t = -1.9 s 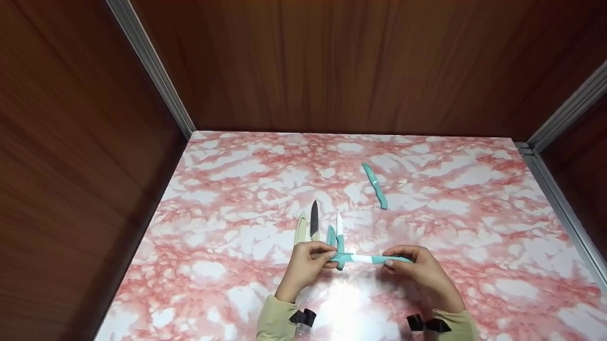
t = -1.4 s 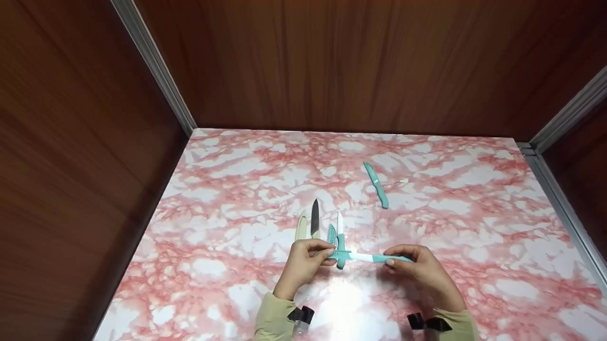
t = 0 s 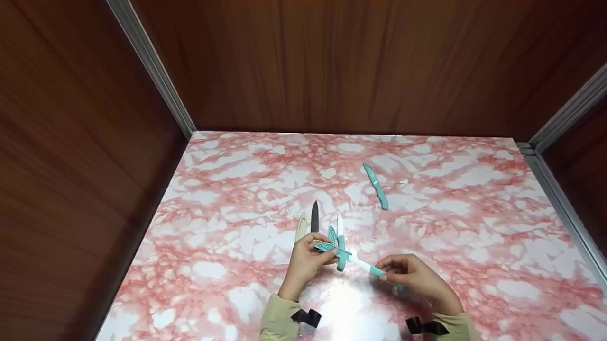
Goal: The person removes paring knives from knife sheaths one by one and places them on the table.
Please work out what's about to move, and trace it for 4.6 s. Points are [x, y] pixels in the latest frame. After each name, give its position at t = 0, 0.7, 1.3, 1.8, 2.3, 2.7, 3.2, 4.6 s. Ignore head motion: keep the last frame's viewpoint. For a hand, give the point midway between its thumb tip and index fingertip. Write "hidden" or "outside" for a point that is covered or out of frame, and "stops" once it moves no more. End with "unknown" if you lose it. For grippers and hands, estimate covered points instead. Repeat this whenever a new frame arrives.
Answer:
teal-handled paring knife with white blade: [374, 270] [378, 272] [387, 267] [391, 263] [390, 262] [390, 258] [384, 256] [374, 252]
teal knife sheath: [333, 250] [328, 248] [335, 253] [338, 255] [341, 256] [345, 254] [351, 253] [355, 250]
left hand: [339, 244] [333, 241] [337, 245] [342, 246] [344, 246] [348, 243] [357, 241] [362, 239]
right hand: [383, 271] [388, 272] [393, 268] [395, 264] [394, 264] [393, 261] [387, 258] [378, 250]

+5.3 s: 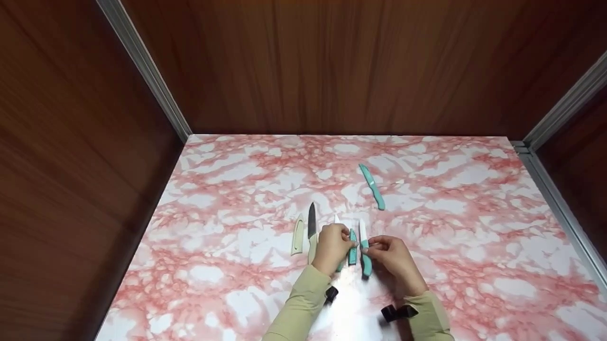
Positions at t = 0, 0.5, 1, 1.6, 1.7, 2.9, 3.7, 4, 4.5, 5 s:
left hand: [358, 236] [357, 235] [357, 236] [357, 236] [357, 236] [355, 241] [354, 239] [356, 237] [354, 223] [341, 207]
right hand: [369, 243] [368, 240] [369, 240] [369, 240] [368, 240] [369, 241] [370, 241] [371, 239] [375, 238] [385, 236]

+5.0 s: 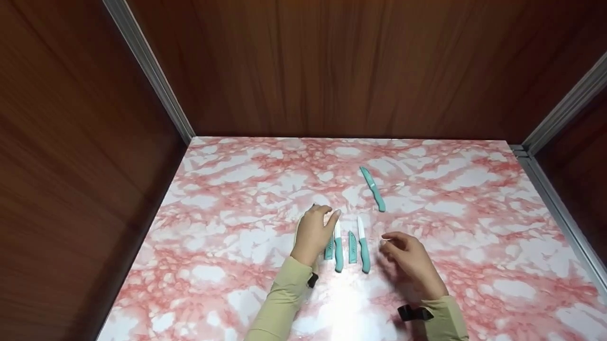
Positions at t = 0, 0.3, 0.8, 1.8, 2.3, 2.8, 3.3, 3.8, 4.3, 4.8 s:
left hand: [342, 208] [347, 201] [354, 194] [370, 193] stops
right hand: [385, 236] [387, 234] [393, 227] [394, 206] [391, 200] [388, 200] [387, 199] stops

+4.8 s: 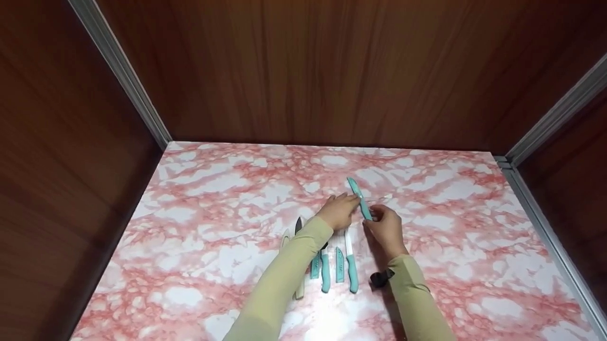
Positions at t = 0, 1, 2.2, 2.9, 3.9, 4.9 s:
teal-handled paring knife with white blade: [362, 202] [362, 203] [361, 217] [360, 230] [356, 246] [356, 255]
teal knife sheath: [355, 188] [355, 189] [348, 204] [344, 216] [340, 240] [344, 253]
left hand: [361, 202] [364, 205] [358, 219] [361, 230] [356, 243] [357, 251]
right hand: [372, 211] [370, 213] [379, 231] [380, 243] [379, 253] [382, 257]

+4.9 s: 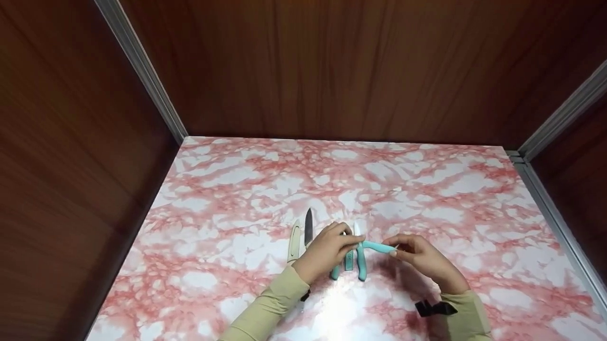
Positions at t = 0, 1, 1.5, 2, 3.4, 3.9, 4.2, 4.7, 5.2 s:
teal-handled paring knife with white blade: [364, 243] [366, 249] [367, 255] [367, 257] [367, 262] [367, 263] [369, 266] stops
teal knife sheath: [353, 242] [355, 249] [347, 254] [345, 255] [342, 262] [341, 263] [342, 266] stops
left hand: [366, 239] [366, 244] [364, 251] [361, 251] [351, 258] [349, 258] [350, 260] [351, 263] [354, 265]
right hand: [390, 246] [388, 246] [382, 252] [381, 255] [385, 259] [384, 258] [383, 261] stops

